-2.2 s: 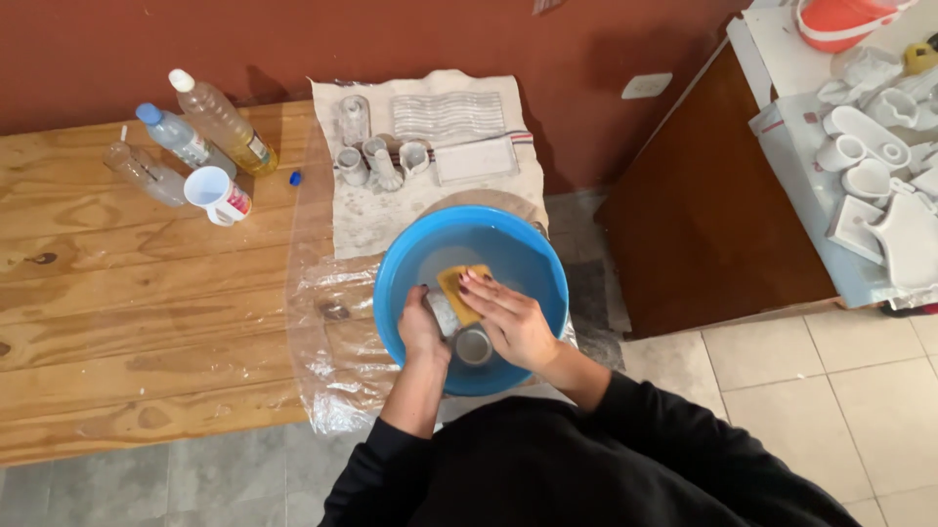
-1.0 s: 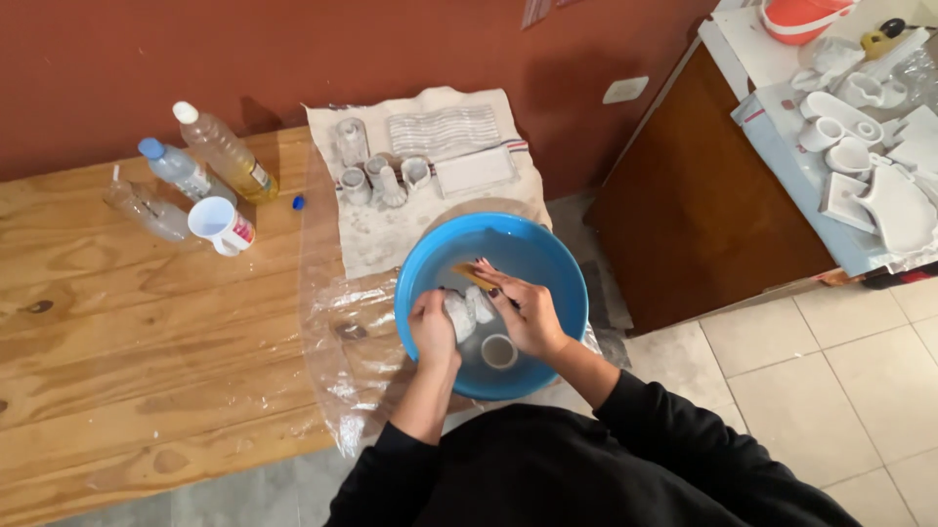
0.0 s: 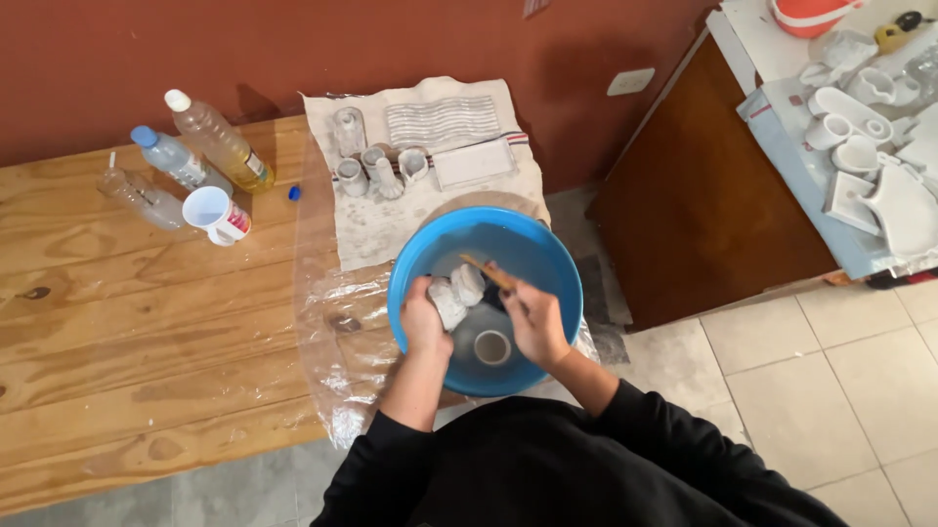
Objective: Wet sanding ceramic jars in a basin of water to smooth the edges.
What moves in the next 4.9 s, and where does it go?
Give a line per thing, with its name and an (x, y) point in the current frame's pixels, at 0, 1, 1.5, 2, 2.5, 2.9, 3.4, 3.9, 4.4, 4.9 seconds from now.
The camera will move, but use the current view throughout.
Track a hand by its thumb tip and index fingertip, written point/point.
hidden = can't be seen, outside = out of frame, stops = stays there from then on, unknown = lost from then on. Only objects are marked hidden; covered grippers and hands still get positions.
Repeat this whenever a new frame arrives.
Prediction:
white ceramic figurine jar: (454, 296) (476, 304) (459, 296) (459, 296) (458, 300) (468, 303) (468, 321) (458, 290) (473, 296) (472, 304)
black sandpaper with yellow backing: (490, 278) (487, 265) (491, 282) (487, 283) (483, 293) (492, 276) (475, 295) (488, 283) (486, 260) (469, 270)
left hand: (427, 277)/(436, 273) (446, 288)/(452, 287) (431, 282)/(441, 279) (430, 282)/(435, 277) (431, 285)/(438, 281) (439, 285)/(450, 282) (441, 286)/(452, 281) (428, 283)/(439, 278) (441, 281)/(453, 280) (446, 280)/(460, 275)
right hand: (500, 292)/(490, 270) (508, 276)/(496, 264) (513, 287)/(500, 271) (516, 296)/(501, 270) (515, 305)/(498, 278) (516, 290)/(499, 264) (518, 311)/(484, 295) (514, 305)/(502, 274) (508, 272)/(489, 249) (511, 283)/(484, 258)

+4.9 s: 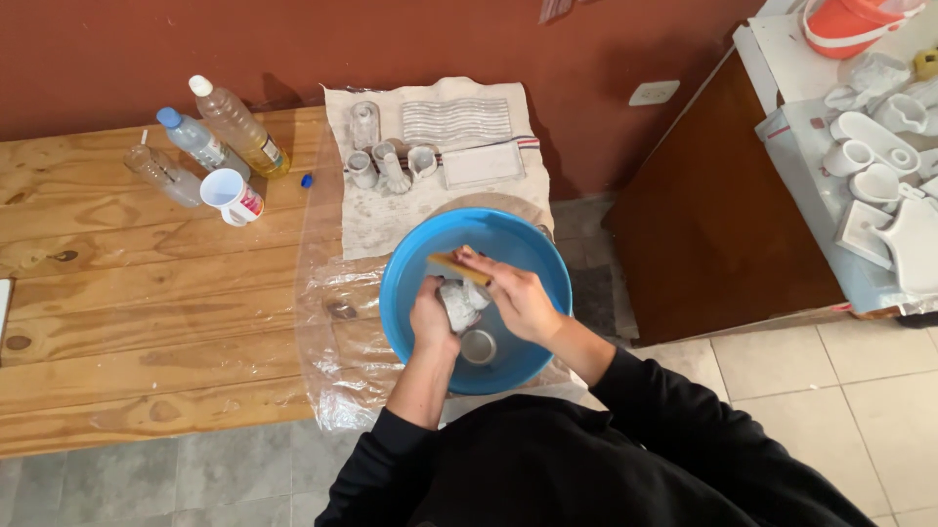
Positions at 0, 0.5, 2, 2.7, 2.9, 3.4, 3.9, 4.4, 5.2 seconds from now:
white ceramic figurine jar: (462, 303) (457, 283) (461, 309) (461, 315) (467, 316) (465, 309) (441, 296) (448, 302) (455, 293)
black sandpaper with yellow backing: (459, 269) (543, 243) (461, 276) (455, 288) (459, 286) (481, 276) (497, 328) stops
left hand: (437, 278)/(452, 274) (448, 262)/(443, 266) (450, 285)/(470, 287) (449, 283)/(480, 298) (458, 291)/(480, 304) (454, 285)/(475, 296) (429, 274)/(432, 284) (440, 272)/(456, 286) (440, 275)/(450, 281)
right hand: (495, 285)/(469, 258) (556, 264)/(543, 246) (485, 285)/(466, 270) (492, 299)/(465, 275) (493, 296)/(467, 278) (498, 292)/(478, 278) (495, 256)/(492, 260) (454, 275)/(445, 274) (500, 249)/(492, 254)

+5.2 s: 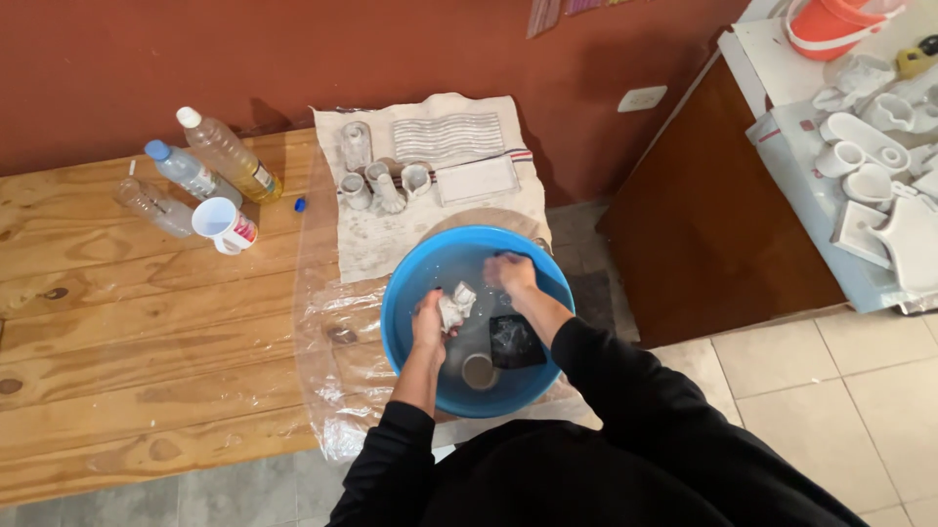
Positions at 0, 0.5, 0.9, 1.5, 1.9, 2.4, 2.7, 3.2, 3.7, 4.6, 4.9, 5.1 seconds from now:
white ceramic figurine jar: (454, 306) (452, 300) (436, 288) (449, 307) (460, 311) (460, 310) (457, 315) (458, 315) (458, 321) (455, 309) stops
black sandpaper with yellow backing: (514, 341) (514, 341) (514, 341) (508, 287) (492, 281) (475, 296) (473, 299) (477, 299) (473, 311) (478, 298) stops
left hand: (438, 289)/(448, 294) (443, 282)/(445, 282) (420, 277)/(416, 276) (431, 291)/(432, 295) (445, 299)/(443, 300) (445, 296)/(441, 296) (440, 297)/(444, 296) (439, 298)/(449, 298) (441, 298)/(456, 303) (439, 297)/(439, 295) (455, 296)/(432, 286) (459, 300)/(437, 289)
right hand: (496, 259)/(488, 265) (467, 283)/(464, 260) (486, 294)/(477, 276) (502, 282)/(510, 273) (520, 261)/(510, 260) (501, 297)/(493, 291) (491, 315)/(470, 285) (488, 304)/(470, 284) (491, 318)/(467, 296) (490, 298)/(475, 283) (489, 288)/(475, 290) (490, 286)/(471, 284)

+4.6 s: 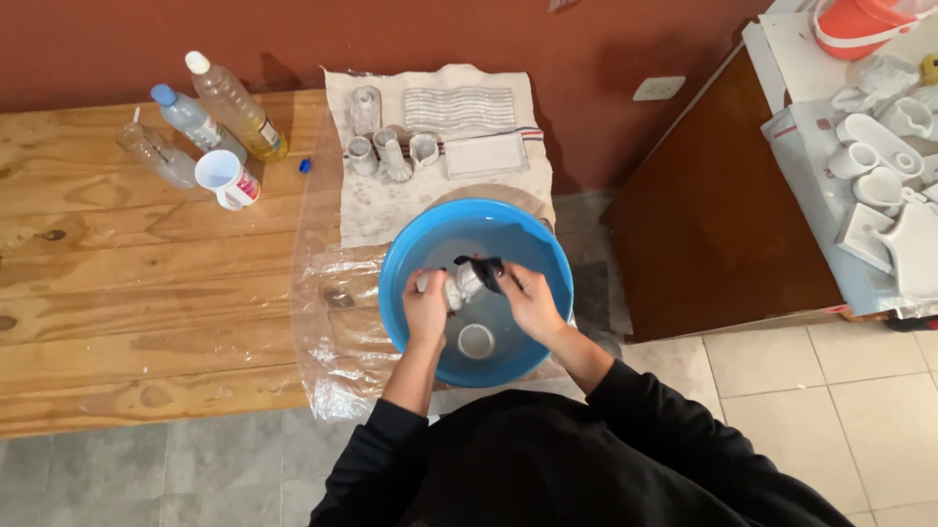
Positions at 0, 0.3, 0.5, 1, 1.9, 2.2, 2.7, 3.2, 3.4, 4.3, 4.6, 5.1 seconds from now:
black sandpaper with yellow backing: (482, 271) (482, 269) (482, 268) (483, 268) (484, 277) (489, 281) (476, 262) (468, 273) (492, 253) (467, 273) (468, 276) (482, 273)
left hand: (441, 273)/(441, 271) (457, 271)/(435, 261) (461, 276)/(439, 263) (467, 278)/(446, 265) (450, 267)/(430, 261) (453, 265)/(429, 256) (448, 271)/(443, 269) (441, 269)/(462, 278) (441, 268)/(464, 277) (451, 274)/(475, 286) stops
right hand: (491, 277)/(478, 261) (492, 267)/(477, 268) (492, 265)/(474, 262) (498, 266)/(484, 276) (506, 264)/(487, 268) (507, 267)/(490, 271) (492, 267)/(477, 266) (487, 285)/(466, 273) (505, 260)/(488, 261) (487, 291)/(465, 278) (490, 285)/(468, 276) (497, 279)/(476, 262)

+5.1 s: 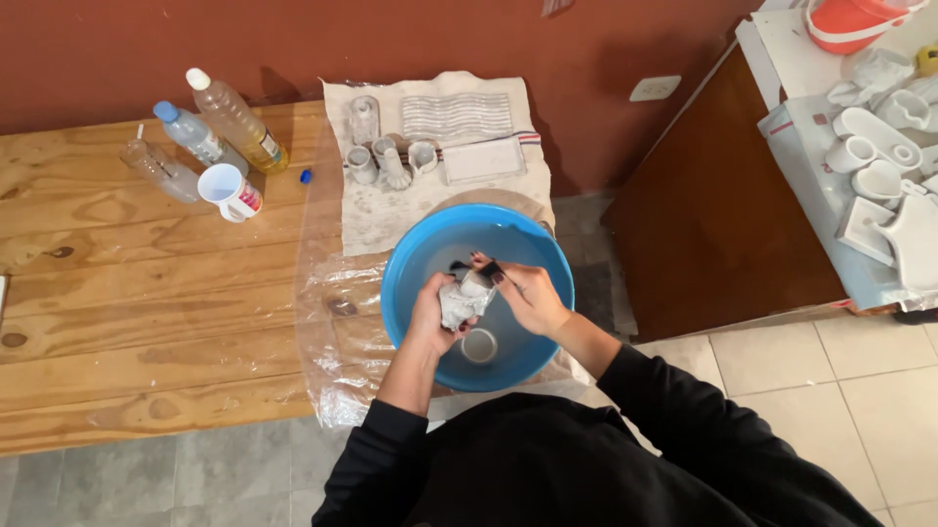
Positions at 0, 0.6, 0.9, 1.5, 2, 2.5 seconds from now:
white ceramic figurine jar: (465, 297) (466, 296) (466, 293) (458, 282) stops
black sandpaper with yellow backing: (481, 272) (491, 275) (495, 283) (492, 289) stops
left hand: (450, 276)/(474, 288) (449, 274)/(470, 284) (445, 273)/(465, 279) (444, 270)/(443, 268) (448, 273)/(438, 269) (446, 271)/(433, 268)
right hand: (496, 279)/(475, 262) (504, 277)/(485, 264) (507, 276)/(491, 270) (503, 275)/(495, 292) stops

